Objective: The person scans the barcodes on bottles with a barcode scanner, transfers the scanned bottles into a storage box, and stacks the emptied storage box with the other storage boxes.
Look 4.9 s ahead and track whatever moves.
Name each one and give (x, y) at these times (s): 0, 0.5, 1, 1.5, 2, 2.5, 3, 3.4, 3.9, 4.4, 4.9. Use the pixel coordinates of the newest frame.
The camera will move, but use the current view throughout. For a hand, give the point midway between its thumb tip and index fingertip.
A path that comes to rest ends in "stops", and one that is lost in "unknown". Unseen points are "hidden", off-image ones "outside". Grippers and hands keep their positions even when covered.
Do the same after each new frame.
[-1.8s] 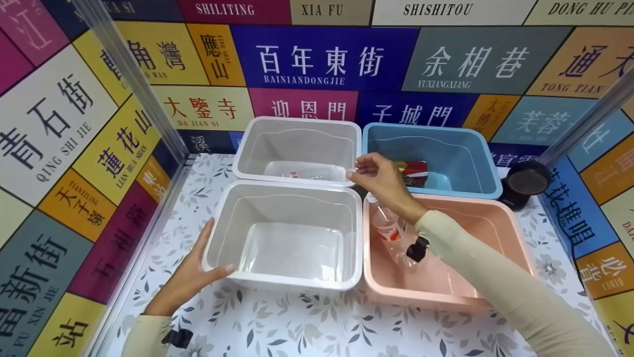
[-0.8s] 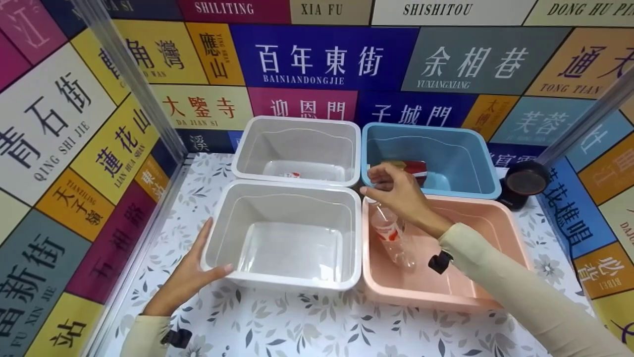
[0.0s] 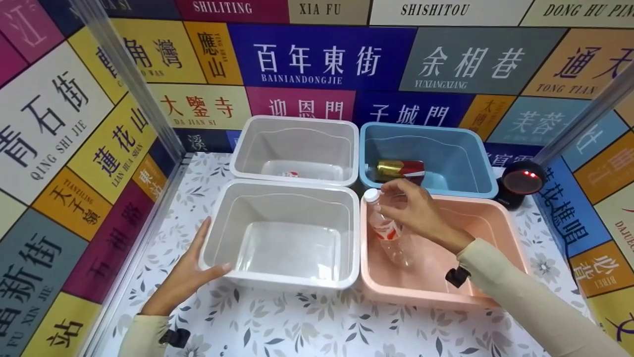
clear plastic bottle with white cap and red-white label: (388, 231) (388, 231) (389, 236) (391, 240) (393, 235) (392, 233) (391, 237) (389, 240) (390, 235) (396, 232) (405, 228)
right hand: (385, 195) (391, 203) (389, 207) (383, 218) (384, 210) (383, 205) (380, 213) (379, 226) (387, 216) (402, 212) (417, 208)

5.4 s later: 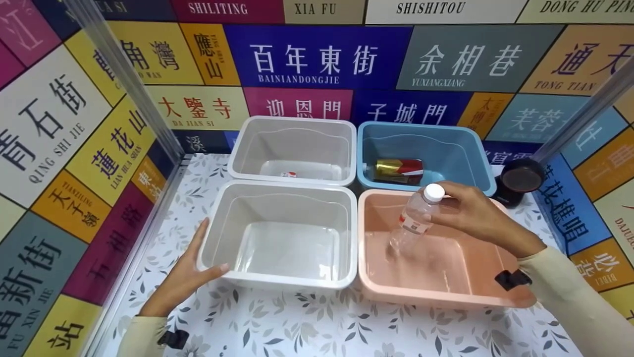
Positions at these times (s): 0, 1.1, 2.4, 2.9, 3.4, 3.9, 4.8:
clear plastic bottle with white cap and red-white label: (414, 221) (438, 205) (468, 188) (480, 181) (489, 173) (497, 168) (508, 163)
right hand: (427, 201) (457, 186) (497, 168) (511, 158) (522, 152) (527, 149) (541, 144)

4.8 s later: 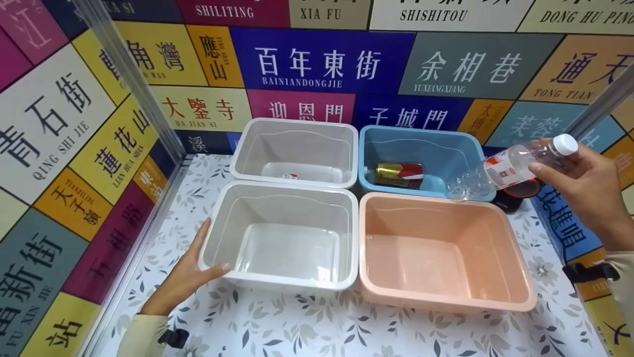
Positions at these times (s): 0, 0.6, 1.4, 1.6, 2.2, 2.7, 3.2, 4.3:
clear plastic bottle with white cap and red-white label: (508, 169) (516, 168) (527, 167) (530, 168) (536, 170) (544, 168) (559, 167) (560, 193)
right hand: (541, 150) (549, 150) (566, 150) (568, 151) (574, 155) (582, 153) (600, 155) (601, 178)

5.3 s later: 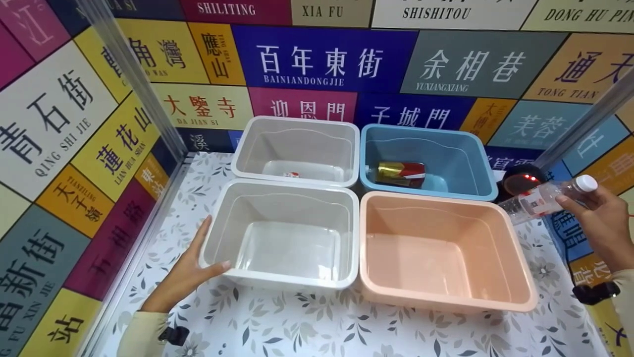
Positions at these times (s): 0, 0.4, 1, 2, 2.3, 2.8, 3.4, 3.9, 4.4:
clear plastic bottle with white cap and red-white label: (541, 200) (538, 202) (535, 203) (550, 192) (554, 186) (555, 175) (541, 167) (529, 164) (504, 160)
right hand: (569, 183) (562, 184) (556, 185) (581, 170) (589, 163) (594, 152) (578, 143) (565, 140) (537, 139)

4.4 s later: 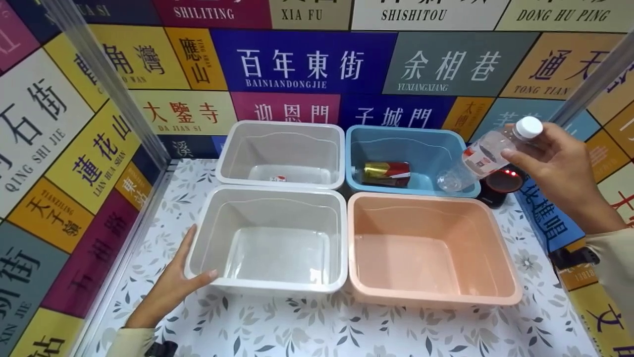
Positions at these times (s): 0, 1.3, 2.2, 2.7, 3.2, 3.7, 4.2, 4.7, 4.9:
clear plastic bottle with white cap and red-white label: (484, 157) (437, 152) (409, 151) (394, 150) (380, 147) (362, 146) (345, 153) (332, 160) (330, 163)
right hand: (514, 136) (466, 131) (438, 128) (424, 128) (408, 127) (388, 128) (373, 137) (359, 146) (356, 149)

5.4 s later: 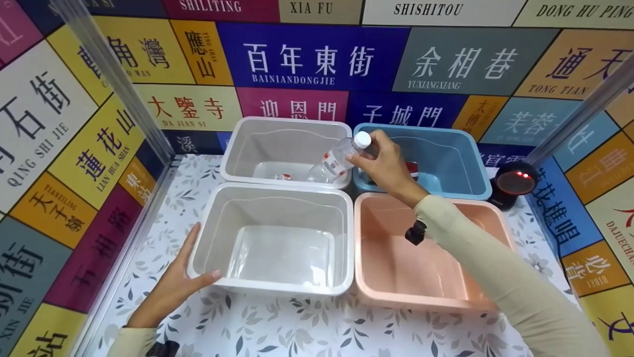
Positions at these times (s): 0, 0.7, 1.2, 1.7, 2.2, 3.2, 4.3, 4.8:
clear plastic bottle with white cap and red-white label: (335, 163) (332, 167) (331, 169) (327, 171) (325, 173) (286, 171) stops
right hand: (361, 147) (349, 152) (342, 155) (333, 160) (332, 161) (324, 161) (365, 169) (397, 176)

